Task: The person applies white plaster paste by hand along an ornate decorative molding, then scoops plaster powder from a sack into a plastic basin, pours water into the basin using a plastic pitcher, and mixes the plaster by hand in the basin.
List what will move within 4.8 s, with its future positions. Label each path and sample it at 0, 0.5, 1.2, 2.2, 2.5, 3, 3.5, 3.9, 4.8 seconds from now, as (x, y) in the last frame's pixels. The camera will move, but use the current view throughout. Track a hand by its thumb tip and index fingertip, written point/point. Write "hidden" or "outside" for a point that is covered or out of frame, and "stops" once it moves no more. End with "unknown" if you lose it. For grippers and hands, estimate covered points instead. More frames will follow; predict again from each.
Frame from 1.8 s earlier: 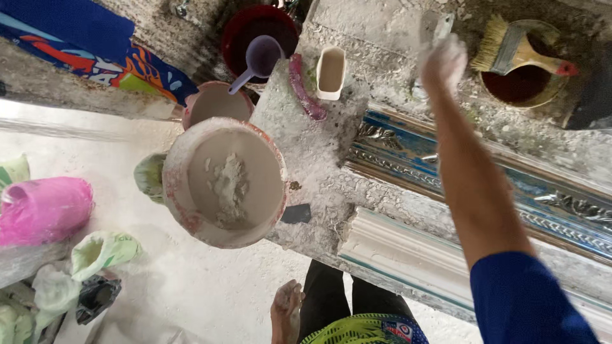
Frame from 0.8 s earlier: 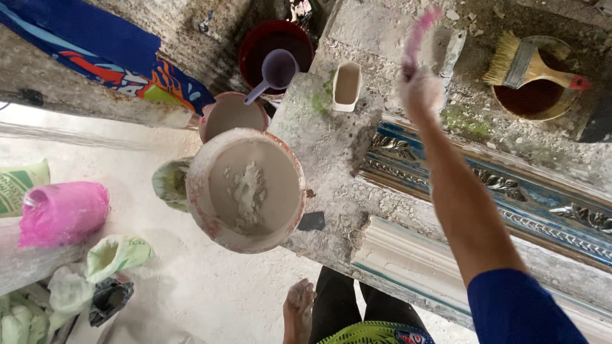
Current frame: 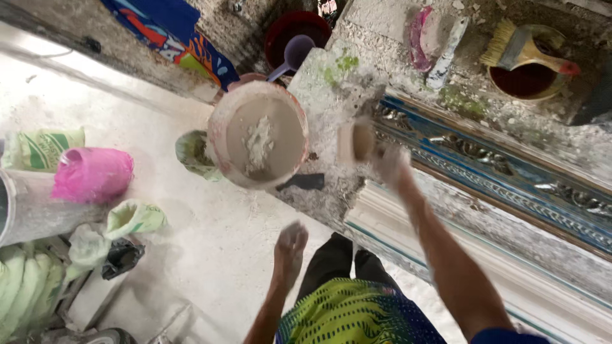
white rectangular plastic pitcher: (357, 142) (278, 239) (180, 255) (179, 173) (182, 165) (189, 164) (179, 163) (185, 155) (176, 161)
left hand: (306, 234)/(299, 225) (278, 242)/(272, 234) (180, 254)/(187, 251) (168, 181)/(177, 164) (169, 171)/(179, 154) (171, 168)/(173, 156) (166, 168)/(167, 155) (171, 159)/(172, 146) (166, 166)/(179, 153)
right hand: (367, 151)/(371, 158) (317, 232)/(325, 238) (263, 196)/(267, 197) (303, 119)/(325, 102) (298, 114)/(320, 96) (297, 110)/(318, 91) (310, 110)/(334, 97) (332, 114)/(354, 104) (304, 123)/(332, 110)

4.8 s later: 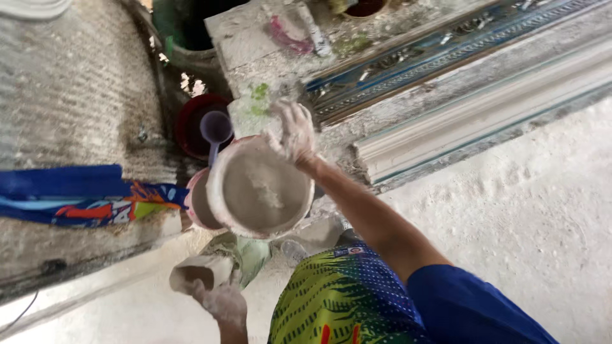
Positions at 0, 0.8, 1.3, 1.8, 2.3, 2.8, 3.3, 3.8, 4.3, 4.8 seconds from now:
white rectangular plastic pitcher: (199, 275) (183, 258) (193, 185) (256, 168) (173, 251) (187, 242) (181, 240) (186, 233) (193, 192) (204, 185)
left hand: (196, 283)/(194, 269) (182, 262)/(177, 247) (191, 195)/(193, 168) (249, 186)/(244, 159) (181, 262)/(174, 248) (190, 255)/(179, 252) (184, 254)/(163, 250) (187, 251)/(173, 237) (201, 198)/(172, 200) (212, 190)/(179, 192)
right hand: (266, 137)/(274, 110) (269, 145)/(276, 120) (307, 131)/(313, 116) (314, 135)/(313, 126) (138, 217)/(148, 203) (214, 112)/(217, 103) (270, 106)/(276, 94) (268, 124)/(271, 104) (275, 125)/(282, 104) (267, 171)/(269, 149)

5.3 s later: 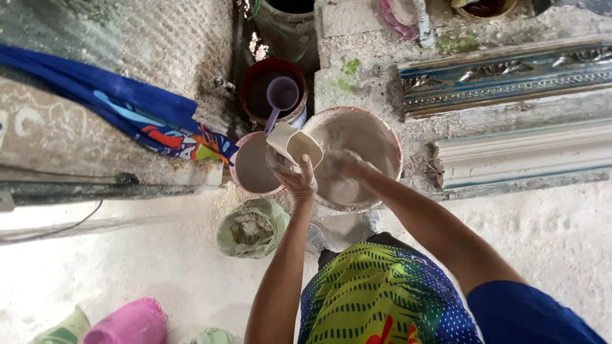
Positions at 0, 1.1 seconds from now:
white rectangular plastic pitcher: (295, 147) (312, 152)
left hand: (307, 156)/(269, 148) (324, 160)/(285, 148)
right hand: (322, 169)/(335, 152) (344, 173)/(354, 163)

